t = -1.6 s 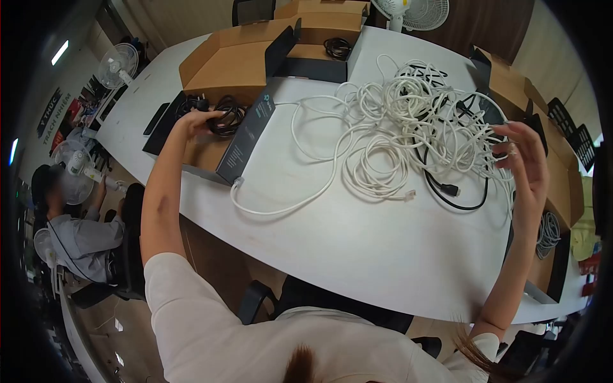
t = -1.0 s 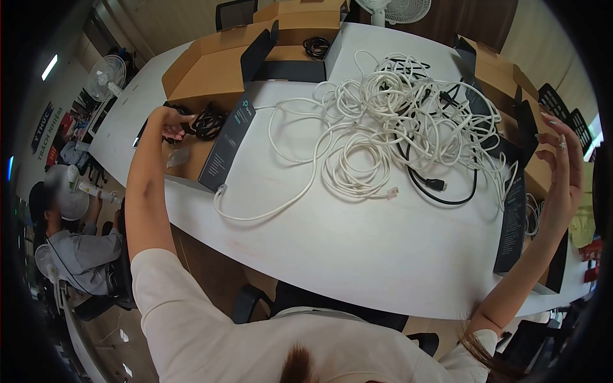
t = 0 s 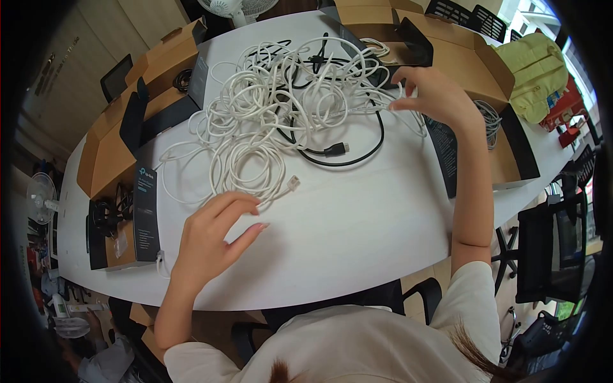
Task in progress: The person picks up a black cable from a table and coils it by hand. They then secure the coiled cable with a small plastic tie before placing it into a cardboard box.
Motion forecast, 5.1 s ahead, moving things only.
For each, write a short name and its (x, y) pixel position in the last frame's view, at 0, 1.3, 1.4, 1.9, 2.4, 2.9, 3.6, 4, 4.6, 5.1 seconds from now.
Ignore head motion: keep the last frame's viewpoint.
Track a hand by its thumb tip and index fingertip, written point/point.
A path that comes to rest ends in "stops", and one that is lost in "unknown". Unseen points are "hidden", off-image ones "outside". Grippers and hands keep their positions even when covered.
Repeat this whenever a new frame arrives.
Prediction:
thick black HDMI cable with label: (374, 144) (374, 144) (374, 144) (373, 107) (376, 105) (406, 97) (444, 89) (446, 90) (440, 96) (440, 88)
thin black cable: (292, 120) (292, 120) (292, 120) (306, 97) (302, 99) (322, 64) (356, 71) (374, 80) (343, 83) (334, 72)
tangle of white cables: (283, 94) (263, 68) (255, 69) (249, 75) (243, 79) (243, 83) (241, 89) (252, 87) (250, 84) (245, 77)
left hand: (258, 224)/(252, 212) (310, 54)/(322, 29) (300, 51)/(310, 21) (278, 48)/(277, 20) (272, 45)/(265, 20) (262, 43)/(251, 23) (271, 43)/(266, 24) (329, 70)/(324, 53) (312, 46)/(309, 42) (282, 26)/(282, 26)
right hand: (397, 103)/(406, 83) (354, 94)/(376, 91) (340, 151)/(356, 131) (350, 153)/(353, 141) (333, 147)/(343, 141) (464, 27)/(455, 21) unknown

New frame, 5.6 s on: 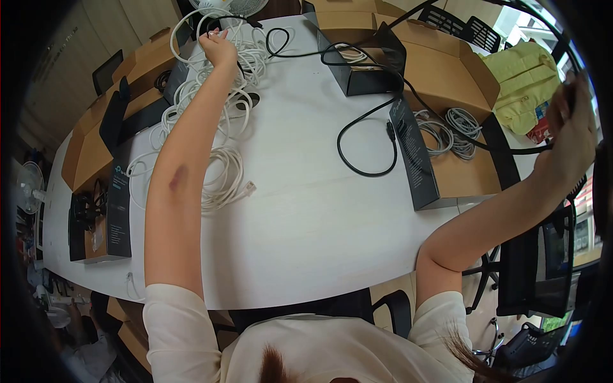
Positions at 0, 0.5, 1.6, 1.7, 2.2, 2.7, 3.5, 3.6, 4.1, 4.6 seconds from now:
thin black cable: (292, 53) (310, 56) (319, 87) (317, 84) (300, 74) (279, 57) (298, 70) (299, 70) (314, 122) (286, 87)
tangle of white cables: (218, 77) (222, 82) (226, 90) stops
left hand: (210, 34)/(213, 33) (249, 32)/(248, 26) (349, 6)/outside (333, 21)/outside outside (230, 59)/(240, 46) (291, 60)/(294, 59) (293, 48)/(296, 47) (353, 141)/(359, 109) (312, 189)/(327, 156)

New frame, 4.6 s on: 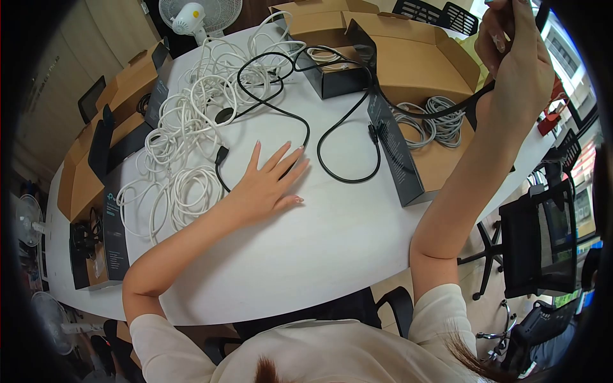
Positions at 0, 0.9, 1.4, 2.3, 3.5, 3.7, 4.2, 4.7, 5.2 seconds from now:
thick black HDMI cable with label: (372, 90) (330, 111) (204, 245) (183, 183) (167, 227) (153, 246) (213, 217) (250, 191) (224, 172)
left hand: (294, 197)/(305, 163) (241, 151)/(275, 168) (91, 301)/(116, 302) (144, 219)/(150, 200) (55, 202)/(64, 220) (63, 226)/(82, 241) (256, 322)/(243, 321) (224, 227)/(237, 238) (260, 234)/(276, 218)

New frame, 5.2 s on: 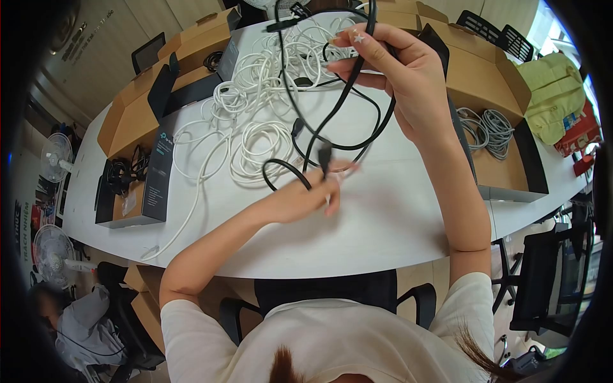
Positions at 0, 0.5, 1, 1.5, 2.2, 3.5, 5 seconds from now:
thick black HDMI cable with label: (335, 110) (287, 95) (252, 98) (245, 156) (247, 181) (239, 213) (235, 147)
left hand: (342, 182)/(354, 174) (202, 78)/(227, 65) (118, 71)/(120, 64) (70, 183)/(85, 208) (216, 235)/(212, 226) (193, 239)/(202, 249) (247, 143)/(270, 130)
right hand: (362, 37)/(347, 35) (355, 43)/(338, 32) (362, 42)/(348, 32) (520, 55)/(515, 43) (585, 132)/(580, 123) (386, 49)/(374, 42) (292, 137)/(293, 127)

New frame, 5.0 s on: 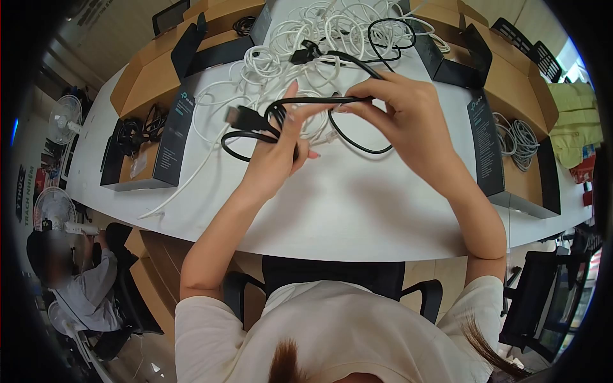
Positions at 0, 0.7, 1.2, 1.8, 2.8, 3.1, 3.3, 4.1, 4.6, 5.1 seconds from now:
thick black HDMI cable with label: (283, 110) (209, 106) (361, 218) (310, 103) (362, 205) (320, 168) (323, 155) (310, 130) (300, 125) (302, 132)
left hand: (298, 107)/(321, 98) (147, 92)/(143, 99) (375, 272)/(371, 271) (288, 55)/(313, 63) (345, 266)/(355, 279) (280, 196)/(286, 219) (303, 153)/(309, 173) (290, 116)/(296, 128) (282, 115)/(290, 126) (281, 122)/(287, 117)
right hand: (352, 108)/(354, 99) (447, 36)/(430, 12) (443, 49)/(430, 36) (454, 65)/(415, 23) (342, 95)/(302, 164) (350, 196)/(305, 138) (334, 156)/(317, 125) (379, 70)/(376, 68) (389, 53)/(407, 113) (352, 86)/(392, 131)

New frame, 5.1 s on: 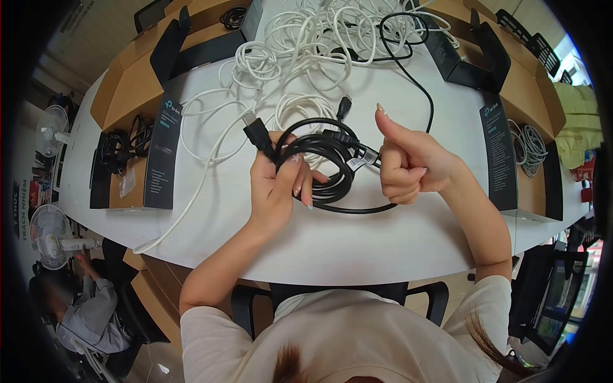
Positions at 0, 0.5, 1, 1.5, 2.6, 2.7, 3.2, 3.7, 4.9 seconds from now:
thick black HDMI cable with label: (319, 165) (322, 166) (318, 161) (338, 184) (350, 189) (363, 210) (349, 204) (339, 188) (335, 188)
left hand: (291, 150)/(297, 142) (301, 155)/(309, 146) (281, 139)/(300, 150) (316, 167)/(327, 175) (333, 175)/(348, 170) (350, 195)/(360, 190) (345, 186)/(343, 192) (335, 162)/(340, 162) (339, 181)/(334, 165)
right hand: (382, 108)/(424, 165) (350, 135)/(358, 135) (356, 128)/(350, 109) (351, 140)/(348, 112) (354, 123)/(336, 127) (359, 114)/(341, 118) (341, 158)/(321, 136) (347, 131)/(338, 113) (349, 179)/(352, 148)

